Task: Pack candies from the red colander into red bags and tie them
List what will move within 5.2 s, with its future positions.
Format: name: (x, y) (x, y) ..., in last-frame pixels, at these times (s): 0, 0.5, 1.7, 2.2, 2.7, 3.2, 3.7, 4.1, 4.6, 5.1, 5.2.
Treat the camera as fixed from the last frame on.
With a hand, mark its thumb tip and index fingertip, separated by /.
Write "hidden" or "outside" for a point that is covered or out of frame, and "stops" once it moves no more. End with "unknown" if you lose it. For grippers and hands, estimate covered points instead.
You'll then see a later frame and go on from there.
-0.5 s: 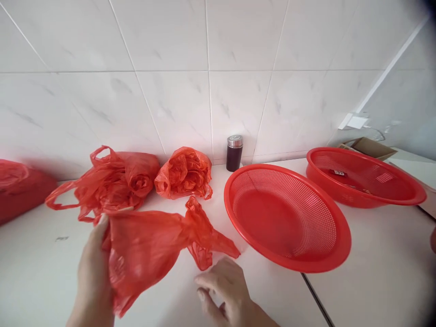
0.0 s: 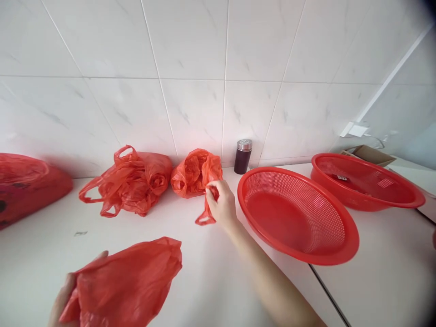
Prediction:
empty red plastic bag: hidden hidden (184, 249) (208, 230) (213, 244) (200, 255) (205, 262) (202, 260) (202, 256) stops
crumpled red plastic bag: (210, 193) (202, 168) hidden hidden hidden hidden hidden hidden hidden hidden hidden
right hand: (209, 191)/(205, 188) (185, 176)/(187, 173) (212, 228)/(199, 226) (212, 243)/(206, 238) (218, 270)/(208, 268) (213, 264)/(201, 235) (235, 276)/(217, 252) (230, 262)/(222, 260) (279, 237)/(269, 228) (360, 196)/(375, 194) (370, 197)/(379, 195)

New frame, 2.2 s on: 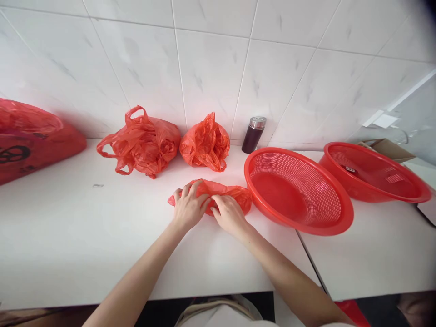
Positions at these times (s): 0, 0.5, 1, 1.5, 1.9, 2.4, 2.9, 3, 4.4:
empty red plastic bag: (213, 196) (216, 208) (202, 215) (207, 221) (205, 219) (207, 213) stops
red colander with candies: (373, 174) (373, 174) (373, 174) (373, 174) (373, 174) (373, 174) (375, 169) (373, 170) (276, 182)
left hand: (208, 199)/(208, 200) (185, 191)/(186, 173) (174, 202)/(173, 193) (170, 217)/(178, 207) (205, 233)/(210, 217) (203, 241)/(201, 217) unknown
right hand: (215, 207)/(210, 202) (219, 227)/(210, 224) (214, 224)/(205, 200) (233, 234)/(219, 214) (230, 223)/(222, 221) (282, 203)/(274, 195) (365, 185)/(381, 185) (375, 188)/(385, 187) (307, 228)/(308, 210)

